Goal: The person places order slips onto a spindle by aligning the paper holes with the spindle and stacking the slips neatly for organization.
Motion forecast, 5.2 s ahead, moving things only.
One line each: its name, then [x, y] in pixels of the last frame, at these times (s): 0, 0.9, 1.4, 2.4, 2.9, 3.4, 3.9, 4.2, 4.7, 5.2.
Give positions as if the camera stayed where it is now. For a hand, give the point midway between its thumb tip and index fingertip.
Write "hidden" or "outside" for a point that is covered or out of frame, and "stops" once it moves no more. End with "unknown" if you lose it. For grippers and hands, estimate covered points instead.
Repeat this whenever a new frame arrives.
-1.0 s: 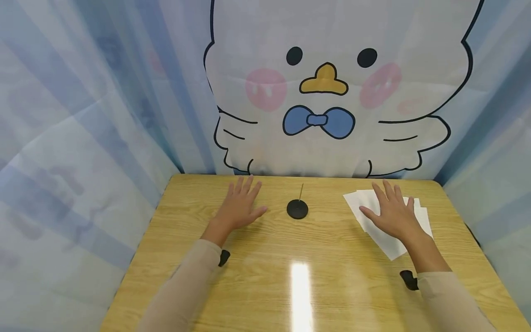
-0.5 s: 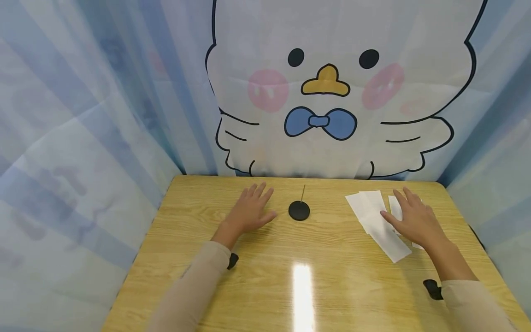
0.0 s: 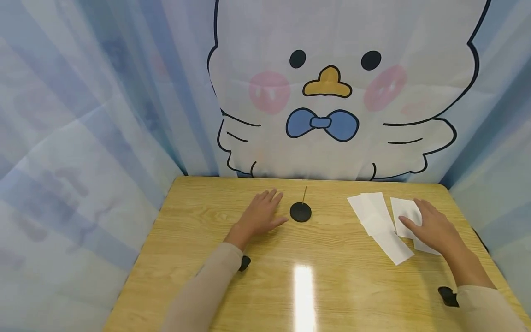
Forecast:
white paper order slip: [424, 245] [424, 245] [425, 228] [429, 229] [429, 229] [428, 228] [428, 227] [429, 223] [424, 215] [414, 204]
left hand: [287, 205] [302, 208] [302, 209] [302, 210] [301, 210] [302, 211] [302, 211] [302, 211] [300, 206] [299, 194]
right hand: [407, 207] [427, 223] [431, 229] [432, 233] [431, 233] [435, 229] [438, 225] [440, 221] [431, 212] [422, 202]

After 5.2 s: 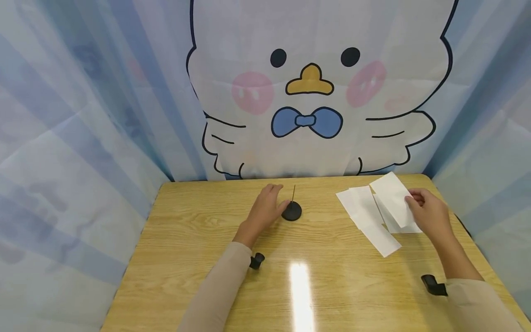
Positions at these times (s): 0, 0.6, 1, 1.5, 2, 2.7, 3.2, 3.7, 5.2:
white paper order slip: [394, 199] [372, 191] [351, 186] [333, 184] [326, 182] [319, 182] [318, 183] [317, 185] [316, 189]
left hand: [288, 193] [296, 183] [301, 178] [309, 171] [306, 168] [298, 172] [296, 176] [295, 179] [295, 181]
right hand: [407, 194] [384, 186] [363, 181] [344, 177] [335, 175] [332, 182] [330, 182] [328, 183] [327, 188]

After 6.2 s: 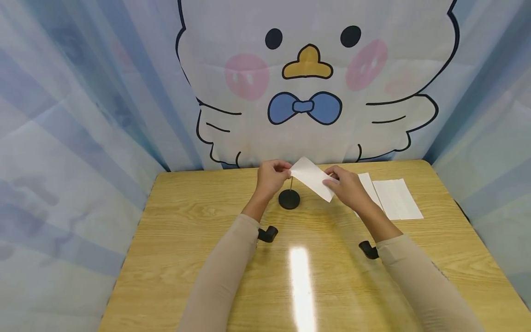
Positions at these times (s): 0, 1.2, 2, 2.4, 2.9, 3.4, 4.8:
white paper order slip: [314, 178] [308, 195] [307, 205] stops
left hand: [293, 170] [291, 181] [291, 187] [291, 190] [290, 189] [288, 189] [290, 197]
right hand: [324, 177] [322, 197] [319, 208] [319, 210] [321, 210] [338, 199] [411, 199]

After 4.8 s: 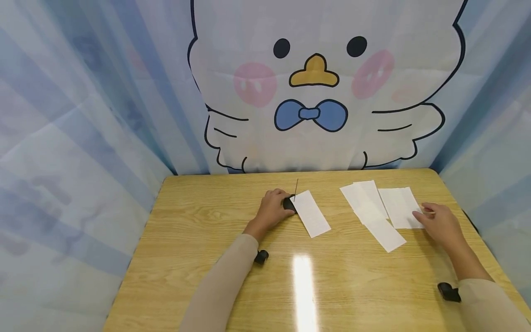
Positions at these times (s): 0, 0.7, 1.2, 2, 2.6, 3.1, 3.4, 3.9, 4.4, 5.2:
white paper order slip: [408, 207] [408, 208] [407, 209] [409, 206] [410, 205] [412, 202] [412, 199] [402, 192] [387, 181] [352, 171]
left hand: [295, 202] [295, 202] [295, 203] [295, 202] [295, 203] [295, 203] [295, 203] [294, 201] [290, 188] [300, 162]
right hand: [417, 207] [419, 214] [419, 216] [422, 215] [424, 210] [428, 206] [427, 203] [417, 195] [401, 184] [367, 172]

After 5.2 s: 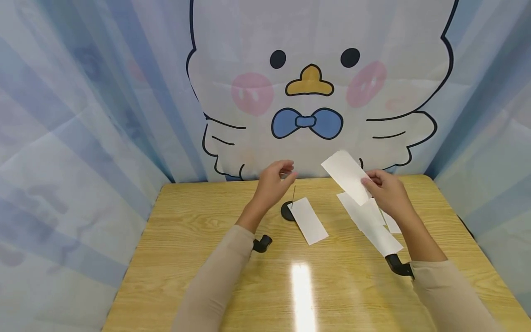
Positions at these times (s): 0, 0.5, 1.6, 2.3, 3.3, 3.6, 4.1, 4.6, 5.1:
white paper order slip: [348, 177] [329, 179] [316, 190] [314, 193] [314, 199] [313, 202] [311, 208] [310, 215] [309, 219]
left hand: [297, 168] [304, 167] [298, 177] [297, 179] [296, 184] [296, 187] [296, 190] [295, 196] [295, 201]
right hand: [362, 177] [343, 179] [328, 194] [326, 197] [324, 202] [324, 206] [323, 211] [321, 216] [321, 220]

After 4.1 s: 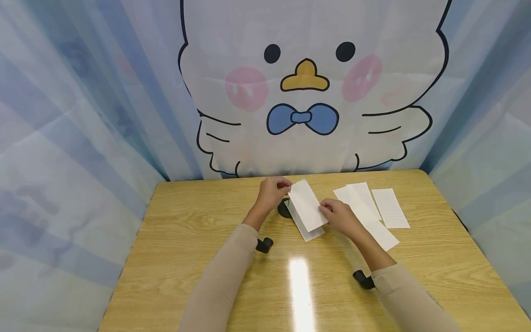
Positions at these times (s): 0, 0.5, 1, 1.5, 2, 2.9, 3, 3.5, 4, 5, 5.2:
white paper order slip: [308, 205] [306, 211] [306, 216] stops
left hand: [292, 187] [291, 192] [291, 198] [291, 200] [292, 200] [290, 199] [289, 200] [291, 204] stops
right hand: [320, 208] [317, 212] [318, 216] [318, 219] [319, 221] [351, 212] [355, 210] [381, 207] [396, 208] [403, 216] [404, 216]

